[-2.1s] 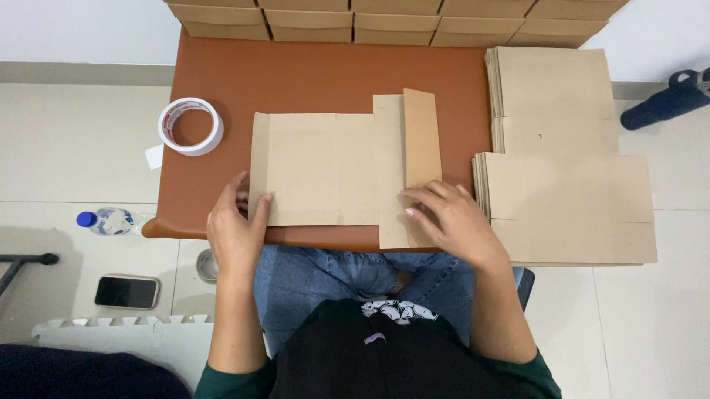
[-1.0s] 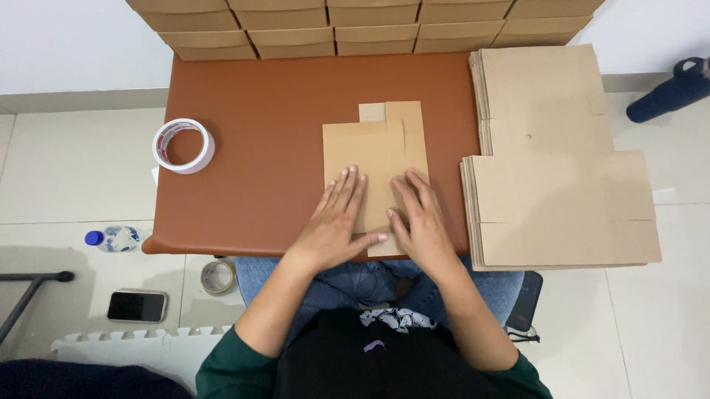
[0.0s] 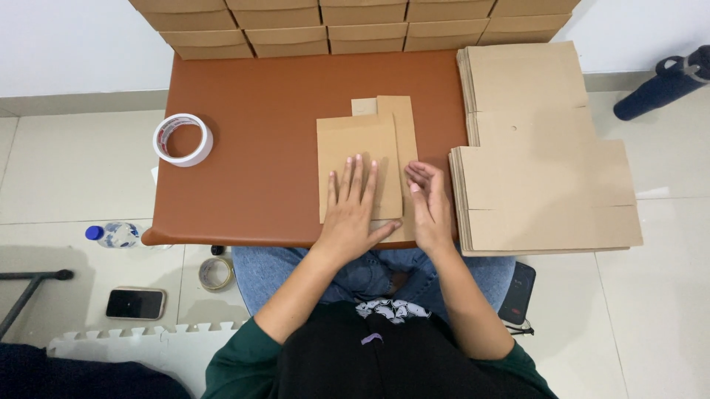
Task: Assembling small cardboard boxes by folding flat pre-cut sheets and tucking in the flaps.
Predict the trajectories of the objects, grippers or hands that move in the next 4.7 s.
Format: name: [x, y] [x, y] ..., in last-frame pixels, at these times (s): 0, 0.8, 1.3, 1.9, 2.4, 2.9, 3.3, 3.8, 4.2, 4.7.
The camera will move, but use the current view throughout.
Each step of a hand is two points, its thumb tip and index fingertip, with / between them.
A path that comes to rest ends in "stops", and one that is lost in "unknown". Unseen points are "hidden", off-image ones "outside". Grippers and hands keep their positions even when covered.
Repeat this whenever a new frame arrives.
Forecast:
brown pre-cut cardboard box sheet: [367, 168] [334, 168] [335, 168] [337, 167] [298, 171] [294, 166] [298, 166] [296, 165] [292, 166] [295, 157]
left hand: [400, 226]/[377, 164] [273, 210]/[248, 175] [291, 179]/[266, 146] [278, 162]/[255, 137] [206, 187]/[199, 175] [361, 213]/[364, 181] [345, 201]/[365, 176] [356, 206]/[373, 193] [318, 201]/[344, 191] [309, 200]/[301, 161]
right hand: [417, 185]/[416, 165] [394, 189]/[392, 177] [373, 198]/[379, 177] [379, 197]/[372, 178] [398, 196]/[385, 190] [406, 242]/[391, 205] [398, 209]/[407, 220] [404, 214]/[390, 209] [370, 231]/[353, 209] [361, 203]/[375, 176]

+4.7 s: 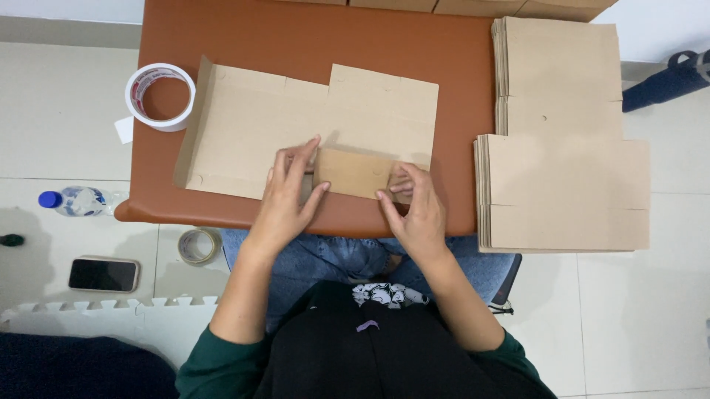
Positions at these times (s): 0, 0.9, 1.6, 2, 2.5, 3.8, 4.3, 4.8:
brown pre-cut cardboard box sheet: [311, 135] [313, 133] [330, 127] [328, 126] [317, 130] [325, 135] [332, 135] [331, 132]
left hand: [325, 187]/[320, 142] [272, 212]/[277, 163] [305, 179]/[305, 160] [277, 179]/[276, 171] [241, 201]/[237, 175] [209, 196]/[193, 206] [182, 111]/[171, 105] [360, 185]/[332, 138]
right hand: [381, 192]/[401, 164] [336, 189]/[322, 180] [347, 180]/[337, 174] [312, 195]/[306, 190] [299, 190]/[305, 190] [314, 193]/[300, 172] [433, 213]/[433, 184] [409, 197]/[438, 166]

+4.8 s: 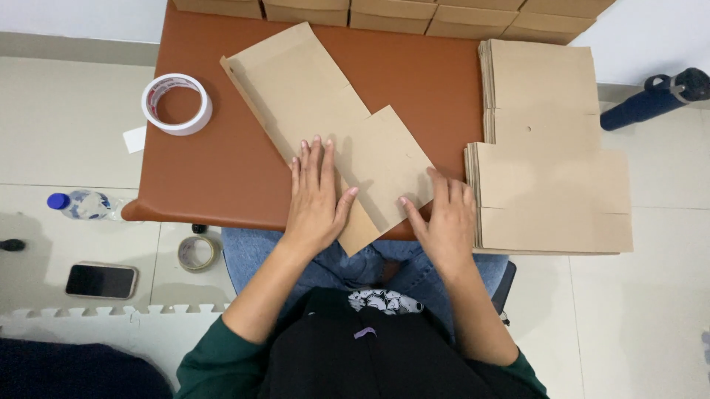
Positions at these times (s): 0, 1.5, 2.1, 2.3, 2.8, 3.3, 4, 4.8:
brown pre-cut cardboard box sheet: [331, 139] [324, 139] [327, 139] [324, 139] [322, 139] [326, 167] stops
left hand: [356, 188]/[331, 143] [375, 207]/[340, 141] [374, 208]/[352, 156] [373, 210]/[350, 157] [372, 208]/[349, 157] [373, 239]/[356, 184] stops
right hand: [403, 200]/[429, 171] [389, 199]/[390, 168] [371, 149]/[355, 133] [359, 144]/[374, 109] [350, 128]/[336, 110] [357, 137]/[348, 99] [335, 91]/[341, 54] [303, 72]/[305, 45]

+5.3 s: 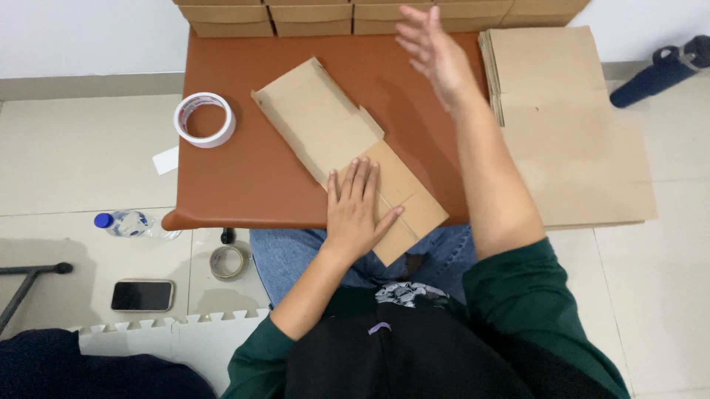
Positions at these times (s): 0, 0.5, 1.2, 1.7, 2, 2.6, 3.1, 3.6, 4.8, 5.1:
brown pre-cut cardboard box sheet: [349, 158] [361, 129] [366, 127] [362, 127] [360, 127] [359, 128] [358, 129] [361, 124] [387, 128] [385, 127]
left hand: [403, 210]/[376, 166] [403, 167]/[404, 138] [406, 195]/[407, 199] [410, 202]/[406, 210] [411, 202]/[405, 209] [407, 198]/[400, 206] [409, 201]/[400, 208] [403, 194]/[410, 187] [412, 223]/[414, 214] [386, 216]/[384, 216]
right hand: [439, 8]/[403, 6] [446, 218]/[462, 195] [418, 190]/[419, 187] [415, 191]/[417, 191] [413, 190]/[416, 190] [417, 184]/[414, 192] [410, 191]/[411, 194] [412, 187]/[411, 189] [431, 201]/[422, 195] [428, 202]/[427, 196]

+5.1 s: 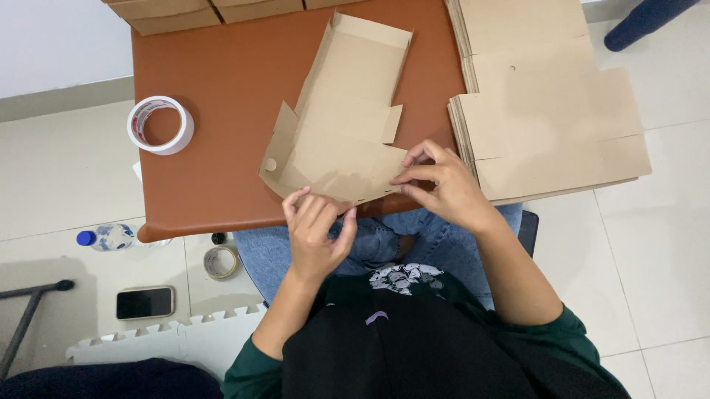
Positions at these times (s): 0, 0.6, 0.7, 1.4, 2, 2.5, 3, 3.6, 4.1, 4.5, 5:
brown pre-cut cardboard box sheet: [342, 116] [342, 113] [345, 109] [352, 110] [354, 110] [356, 111] [352, 110] [347, 109] [353, 114] [348, 116] [339, 118]
left hand: [353, 210]/[352, 210] [345, 190]/[333, 190] [338, 192]/[331, 192] [328, 186]/[324, 189] [329, 184]/[327, 190] [332, 187]/[331, 191] [332, 200]/[326, 195] [317, 195]/[312, 196] [349, 165]/[353, 164] [353, 181]/[354, 188] [347, 187]/[348, 197]
right hand: [399, 189]/[396, 183] [372, 190]/[367, 192] [366, 194]/[358, 192] [339, 195]/[346, 202] [337, 192]/[344, 200] [338, 193]/[341, 195] [329, 182]/[335, 190] [336, 149]/[332, 151] [397, 146]/[397, 142] [370, 157]/[374, 159] [352, 169]/[360, 167]

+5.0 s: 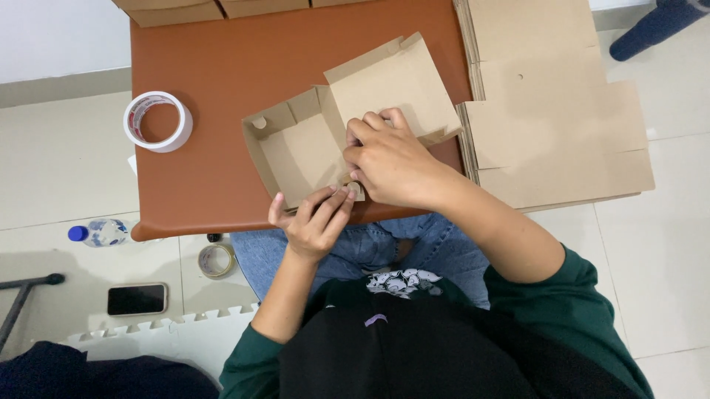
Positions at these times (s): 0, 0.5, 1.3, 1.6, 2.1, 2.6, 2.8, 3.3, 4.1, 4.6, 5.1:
brown pre-cut cardboard box sheet: [344, 122] [345, 125] [346, 129] [345, 128] [341, 123] [346, 120] [360, 121] [341, 120] [331, 132] [338, 131] [326, 135]
left hand: [349, 193]/[349, 203] [352, 199]/[353, 209] [348, 196]/[351, 206] [346, 192]/[346, 206] [344, 188]/[339, 206] [348, 200]/[333, 187] [352, 201]/[336, 192] [347, 189]/[341, 189] [292, 170]/[296, 162] [325, 180]/[320, 188] [306, 186]/[299, 185]
right hand: [355, 175]/[363, 173] [356, 178]/[363, 177] [355, 178]/[362, 179] [354, 178]/[361, 179] [351, 176]/[351, 179] [352, 183]/[347, 180] [352, 184]/[351, 185] [355, 184]/[356, 183] [378, 122]/[388, 125] [360, 196]/[362, 181] [371, 193]/[367, 193]

